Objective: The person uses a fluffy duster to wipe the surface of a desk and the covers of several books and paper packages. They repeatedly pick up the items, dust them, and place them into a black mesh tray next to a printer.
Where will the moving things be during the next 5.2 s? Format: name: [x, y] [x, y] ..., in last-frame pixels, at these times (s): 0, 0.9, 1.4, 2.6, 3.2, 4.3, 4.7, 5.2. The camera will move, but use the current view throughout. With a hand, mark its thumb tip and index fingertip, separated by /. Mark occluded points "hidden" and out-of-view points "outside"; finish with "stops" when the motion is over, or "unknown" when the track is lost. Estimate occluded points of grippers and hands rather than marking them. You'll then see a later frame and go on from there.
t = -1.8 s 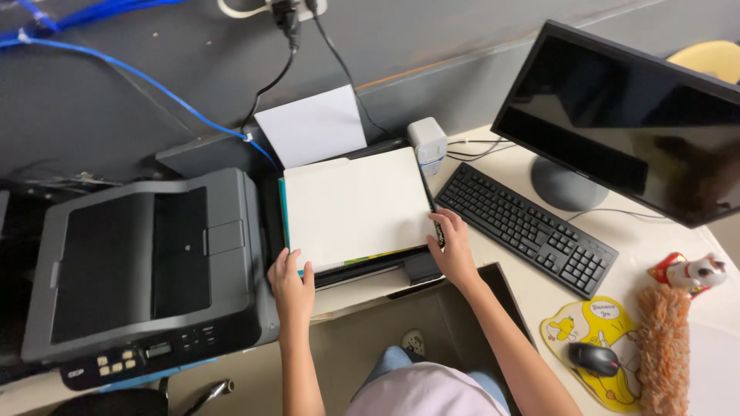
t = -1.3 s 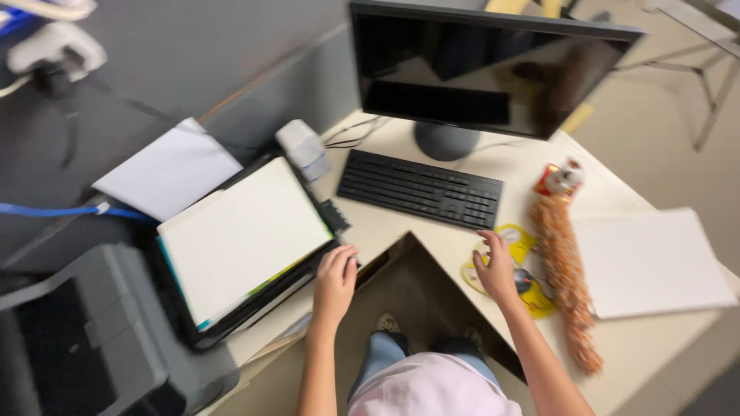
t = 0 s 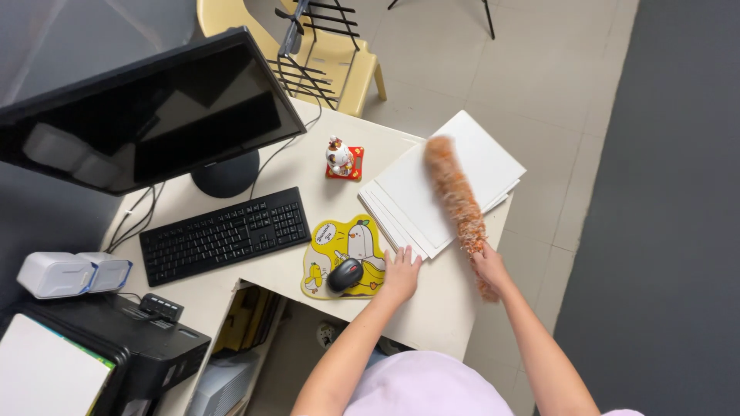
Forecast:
orange fluffy duster: [460, 210] [506, 189] [515, 205] [448, 215] [447, 223] [335, 365] stops
white paper folder: [445, 183] [436, 194] [432, 191] [415, 222] [392, 223] [168, 407] outside outside
left hand: [412, 273]/[418, 254] [422, 267]/[422, 264] [425, 265]/[416, 240] [365, 243]/[361, 232] [350, 246]/[345, 234] outside outside outside
right hand: [474, 253]/[471, 244] [496, 229]/[493, 224] [505, 249]/[503, 245] [478, 254]/[472, 254] [457, 264]/[455, 255] [322, 269]/[290, 279] [175, 403]/[152, 373] [147, 393]/[112, 382]

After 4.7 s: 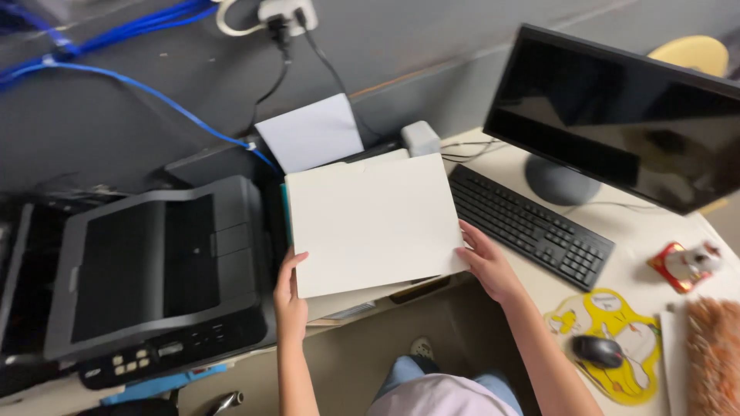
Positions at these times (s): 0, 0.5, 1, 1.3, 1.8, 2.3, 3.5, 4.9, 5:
orange fluffy duster: [715, 361] [715, 361] [715, 361] [715, 361] [715, 361] [715, 361] outside outside outside
white paper folder: [375, 224] [348, 212] [349, 209] [349, 208] [523, 165] stops
white paper folder: outside outside outside outside outside outside [688, 329] [722, 347] [711, 343]
left hand: [303, 270]/[307, 256] [300, 254]/[292, 239] [310, 253]/[291, 235] [309, 249]/[289, 233] [355, 251]/[355, 238] [492, 283]/[501, 281] [599, 354]/[612, 341] [638, 275]/[641, 277] [629, 282]/[630, 280]
right hand: [458, 250]/[456, 222] [424, 227]/[421, 203] [420, 226]/[420, 200] [419, 228]/[417, 203] [437, 245]/[438, 218] [559, 321]/[573, 300] outside outside/[718, 409] outside/[687, 402]

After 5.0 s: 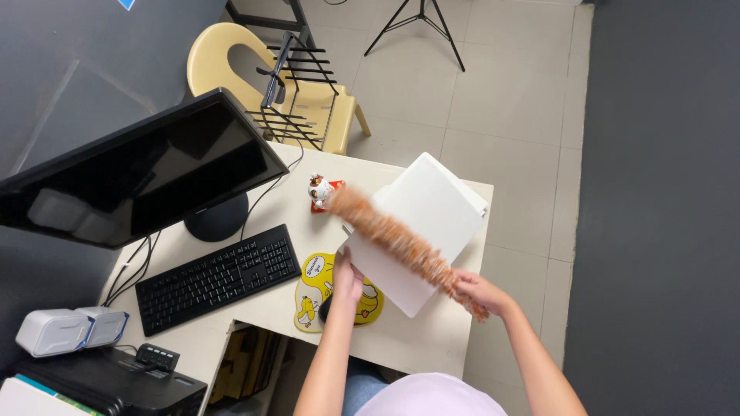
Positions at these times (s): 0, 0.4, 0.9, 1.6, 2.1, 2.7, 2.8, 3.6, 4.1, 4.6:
orange fluffy duster: [399, 243] [457, 223] [405, 259] [363, 333] [363, 333] [363, 333] [363, 333] [363, 333] [363, 333] [379, 277]
white paper folder: [413, 231] [404, 236] [377, 253] [300, 287] [185, 412] outside outside [57, 397] stops
left hand: [346, 247]/[349, 240] [345, 268]/[347, 260] [331, 274]/[331, 266] [233, 362]/[233, 351] outside outside outside outside [229, 409]/[235, 393] [374, 329]/[376, 321]
right hand: [454, 285]/[440, 276] [475, 268]/[471, 255] [444, 301]/[436, 298] [402, 281]/[394, 274] [290, 342]/[267, 311] outside outside outside [323, 326]/[312, 303] [421, 313]/[423, 299]

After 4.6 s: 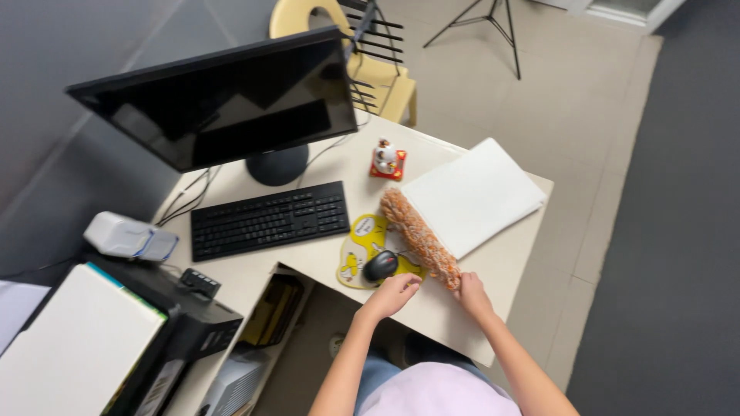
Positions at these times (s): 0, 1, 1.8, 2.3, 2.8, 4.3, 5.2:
orange fluffy duster: [425, 243] [526, 199] [557, 213] [564, 175] [464, 230] [444, 214] [441, 242]
white paper folder: [472, 199] [472, 199] [479, 184] [487, 174] [475, 202] [364, 211] [139, 372]
left hand: [417, 286]/[419, 280] [447, 266]/[444, 253] [446, 255]/[452, 238] [404, 196]/[412, 196] [417, 237]/[416, 231] [309, 252]/[312, 244] outside
right hand: [456, 289]/[461, 276] [519, 238]/[523, 232] [546, 255]/[544, 249] [550, 238]/[551, 223] [487, 269]/[478, 260] [454, 250]/[459, 233] [240, 303]/[218, 278]

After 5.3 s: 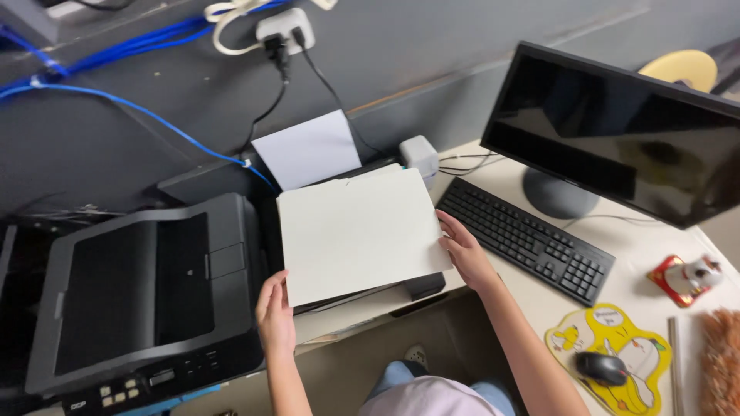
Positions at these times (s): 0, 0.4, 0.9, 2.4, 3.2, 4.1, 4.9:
orange fluffy duster: [719, 367] [719, 367] [719, 367] [647, 343] outside outside [646, 353]
white paper folder: [363, 235] [354, 236] [351, 230] [419, 179] stops
white paper folder: [723, 363] [723, 363] [723, 363] [723, 363] [723, 363] [685, 330] [639, 354]
left hand: [275, 285]/[285, 273] [300, 279]/[299, 268] [307, 276]/[304, 268] [595, 386]/[614, 369] [619, 358]/[625, 355] [668, 330]/[662, 330] [580, 341]/[585, 335]
right hand: [440, 241]/[435, 214] [425, 237]/[417, 214] [424, 242]/[420, 217] outside/[648, 398] outside outside outside/[621, 395]

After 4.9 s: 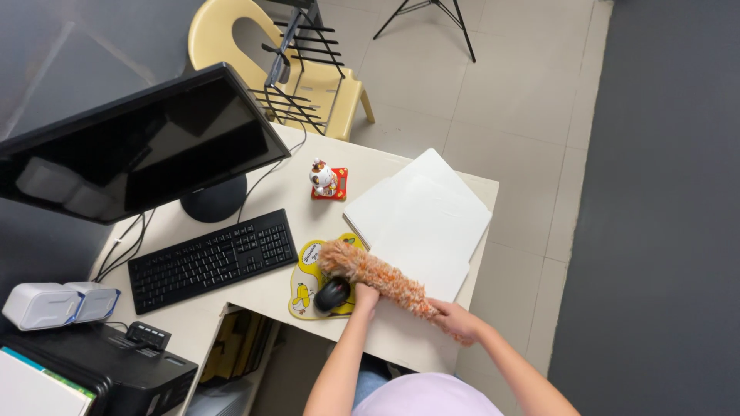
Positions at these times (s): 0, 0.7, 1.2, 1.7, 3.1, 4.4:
orange fluffy duster: [387, 283] [407, 257] [405, 265] [355, 356] stops
white paper folder: [423, 235] [392, 247] [314, 271] [236, 390] outside outside
left hand: [379, 282]/[379, 272] [358, 278]/[352, 267] [274, 318]/[272, 308] outside outside [257, 378]/[261, 369]
right hand: [433, 318]/[420, 300] [449, 298]/[440, 280] [429, 298]/[432, 277] [354, 281]/[318, 287] outside/[101, 409] [343, 313]/[337, 284]

